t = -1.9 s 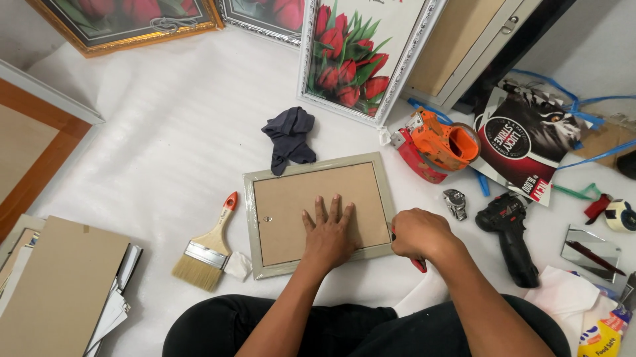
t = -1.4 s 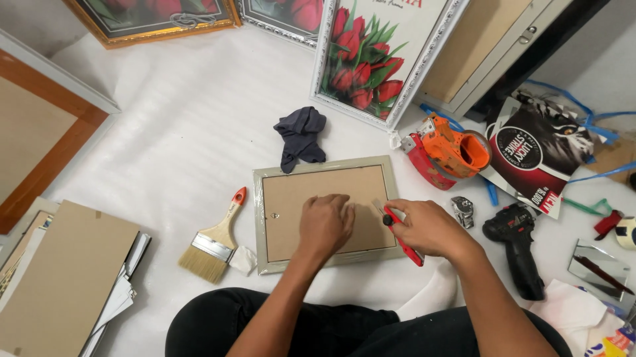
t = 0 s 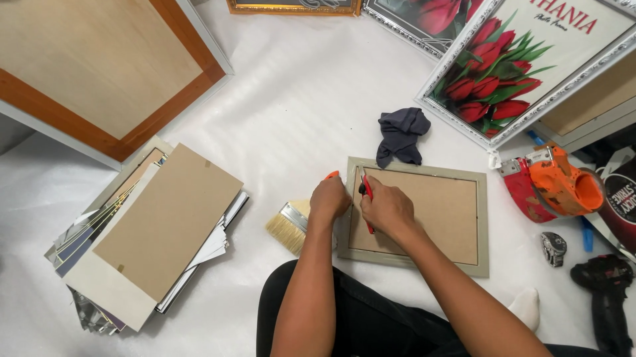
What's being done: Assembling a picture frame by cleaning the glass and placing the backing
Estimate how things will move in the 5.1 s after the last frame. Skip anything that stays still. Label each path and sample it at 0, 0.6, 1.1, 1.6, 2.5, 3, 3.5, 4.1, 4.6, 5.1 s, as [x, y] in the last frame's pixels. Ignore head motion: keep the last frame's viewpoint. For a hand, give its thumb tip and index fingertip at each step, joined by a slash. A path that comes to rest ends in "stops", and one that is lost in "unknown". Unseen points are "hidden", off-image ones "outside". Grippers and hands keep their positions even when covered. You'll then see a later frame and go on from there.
white picture frame with tulip print and brown backing: [415, 216] [415, 216] [411, 213] [411, 215] [411, 217] [404, 215] [409, 213] [417, 210] [420, 212] [405, 202]
red utility knife: [367, 198] [365, 240] [374, 256] [435, 261] [505, 239] stops
dark grey cloth: [402, 135] [402, 135] [402, 135] [402, 135] [402, 135] [402, 135] [402, 135] [412, 124] [445, 173] [499, 194]
left hand: [344, 200]/[339, 190] [351, 199]/[341, 189] [351, 209]/[340, 190] [353, 213]/[341, 190] [354, 210]/[337, 190] [345, 208]/[346, 204] [354, 209]/[349, 208] [411, 160]/[409, 126] [443, 192]/[437, 167] [413, 253]/[423, 214]
right hand: [366, 200]/[368, 181] [366, 246]/[362, 229] [398, 266]/[376, 253] [465, 269]/[435, 260] [518, 255]/[530, 230] [467, 243]/[467, 221] [461, 243]/[463, 223] [467, 230]/[464, 212] [482, 195]/[481, 193] [498, 212]/[504, 199]

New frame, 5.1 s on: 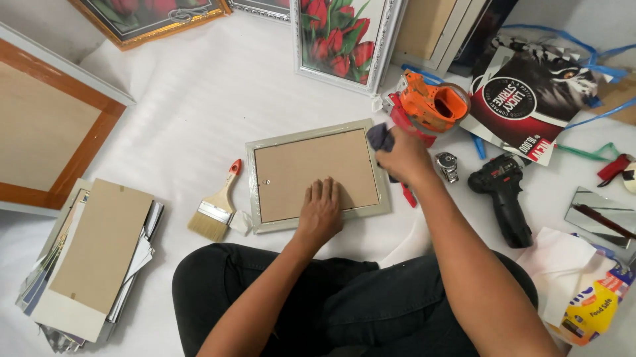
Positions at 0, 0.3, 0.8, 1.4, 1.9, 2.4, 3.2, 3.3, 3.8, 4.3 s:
white picture frame with tulip print and brown backing: [317, 177] [316, 178] [325, 180] [311, 129] [312, 117] [313, 148] [334, 176] [335, 177] [299, 156] [301, 144]
dark grey cloth: [381, 140] [338, 196] [389, 127] [441, 96] [424, 107] [428, 134] [440, 160] [435, 161] [398, 136] [273, 183]
left hand: [338, 219]/[333, 182] [321, 238]/[319, 187] [323, 227]/[327, 190] [306, 133]/[312, 125] [327, 119]/[325, 109] [328, 142]/[314, 139] [218, 178]/[250, 170] [254, 187]/[263, 170] [252, 173]/[252, 165] [257, 168]/[257, 160]
right hand: [380, 157]/[388, 142] [349, 186]/[345, 181] [399, 134]/[398, 129] [450, 89]/[468, 78] [428, 88]/[449, 83] [402, 151]/[410, 129] [412, 148]/[404, 125] [412, 143]/[403, 124] [394, 131]/[407, 110] [287, 206]/[278, 182]

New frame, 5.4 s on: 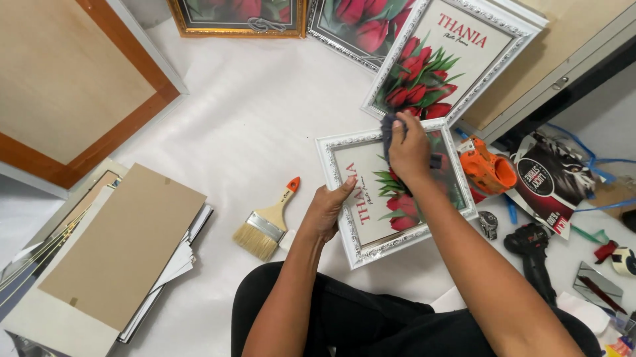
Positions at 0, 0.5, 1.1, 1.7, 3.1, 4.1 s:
white picture frame with tulip print and brown backing: [396, 190] [405, 193] [412, 190] [416, 216] [505, 157] [450, 88]
dark grey cloth: [391, 134] [432, 130] [370, 209] [463, 242] stops
left hand: [352, 176]/[357, 185] [352, 181]/[355, 184] [344, 179]/[349, 180] [350, 181]/[353, 190] [320, 161]/[330, 170] [350, 163]/[344, 177]
right hand: [395, 124]/[397, 116] [428, 138]/[433, 120] [358, 233]/[353, 208] [470, 203]/[469, 174] [506, 152]/[545, 144] [454, 68]/[474, 61]

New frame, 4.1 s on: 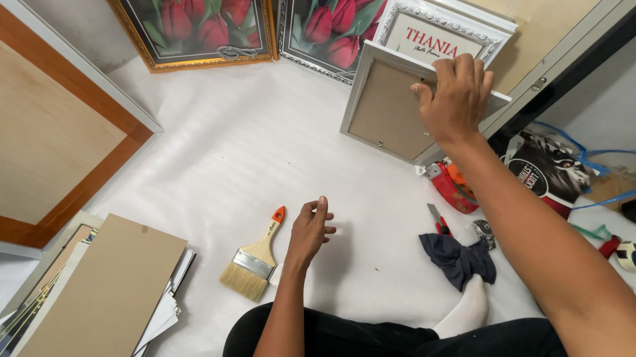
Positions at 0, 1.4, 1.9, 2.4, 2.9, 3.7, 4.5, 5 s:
white picture frame with tulip print and brown backing: [407, 109] [341, 130] stops
plastic-wrapped picture frame with brown backing: [75, 236] [75, 236] [75, 236] [75, 236] [75, 236] [146, 270] [172, 285] [176, 297]
stack of cardboard sheets and prints: [107, 290] [107, 290] [107, 290] [107, 290] [87, 299] [77, 293] [94, 304] [102, 302]
left hand: [322, 197]/[323, 207] [313, 193]/[301, 198] [237, 212]/[205, 201] [154, 305]/[116, 283] [130, 313]/[111, 285] [107, 342]/[84, 307] [111, 352]/[104, 309] outside/[99, 318]
right hand: [418, 79]/[435, 69] [336, 144]/[348, 113] [270, 289]/[283, 263] [184, 264]/[193, 246] [161, 271]/[165, 258] [144, 264]/[171, 249] [153, 261]/[167, 251] [163, 267]/[170, 258]

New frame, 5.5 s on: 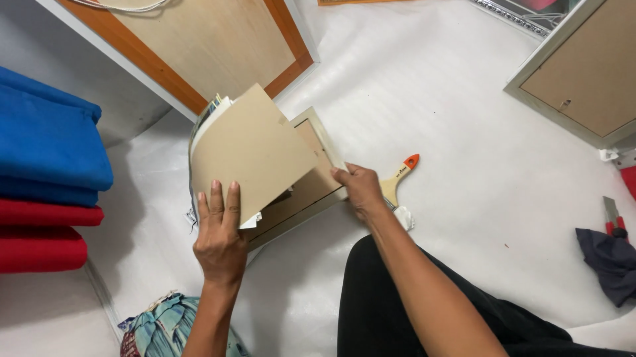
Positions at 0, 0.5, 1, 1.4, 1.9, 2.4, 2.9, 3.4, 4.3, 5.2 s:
red utility knife: [611, 220] [611, 220] [611, 220] [611, 220] [611, 220] [611, 220] [611, 220] [611, 220] [610, 244] outside
plastic-wrapped picture frame with brown backing: [303, 183] [414, 156] [495, 189] [522, 175] [548, 183] [513, 200] [491, 203] [489, 205] [498, 212] [498, 212]
stack of cardboard sheets and prints: [250, 159] [249, 184] [281, 197] stops
small white folded wad: [403, 218] [403, 218] hidden hidden hidden hidden hidden hidden hidden outside
left hand: [222, 215]/[236, 183] [239, 224]/[243, 193] [295, 222]/[294, 196] [357, 195]/[328, 183] [451, 159]/[430, 169] [446, 171]/[415, 183] [431, 184]/[400, 190] [413, 191]/[397, 193] [387, 212]/[377, 207] outside/[633, 286]
right hand: [338, 172]/[340, 165] [512, 171]/[513, 163] [610, 222]/[589, 203] outside outside [554, 238]/[570, 245] [544, 246]/[571, 250] [573, 244]/[599, 246] [603, 250]/[612, 243] outside/[635, 199]

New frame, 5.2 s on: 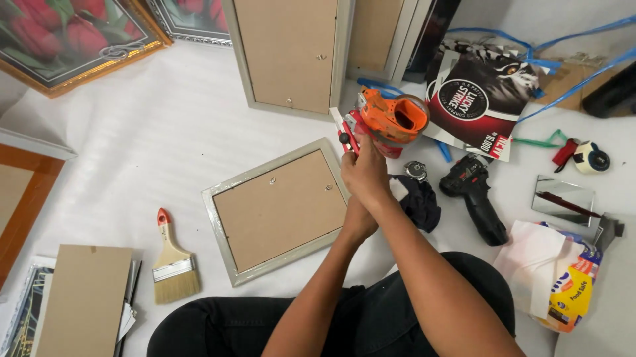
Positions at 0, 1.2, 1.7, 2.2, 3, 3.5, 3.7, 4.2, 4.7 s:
red utility knife: [347, 136] [324, 163] [321, 179] [326, 187] [336, 216] [222, 223] [196, 219] [197, 221] [192, 247]
plastic-wrapped picture frame with brown backing: [281, 210] [277, 208] [277, 208] [280, 207] [278, 206] [284, 199] [288, 195] [291, 190] [294, 183]
small white folded wad: [397, 188] hidden hidden hidden [359, 173] stops
left hand: [388, 206]/[388, 204] [297, 261]/[287, 204] [297, 260]/[288, 204] [297, 259]/[289, 203] [294, 256]/[288, 202] [315, 233]/[293, 205] [305, 232]/[284, 204] [283, 234]/[266, 206] [267, 236]/[255, 208]
right hand: [351, 154]/[353, 141] [336, 172]/[336, 155] [334, 187]/[329, 172] [343, 193]/[339, 180] [356, 219]/[354, 212] [244, 224]/[234, 204] [215, 221]/[209, 202] [216, 227]/[215, 209] [214, 252]/[217, 232]

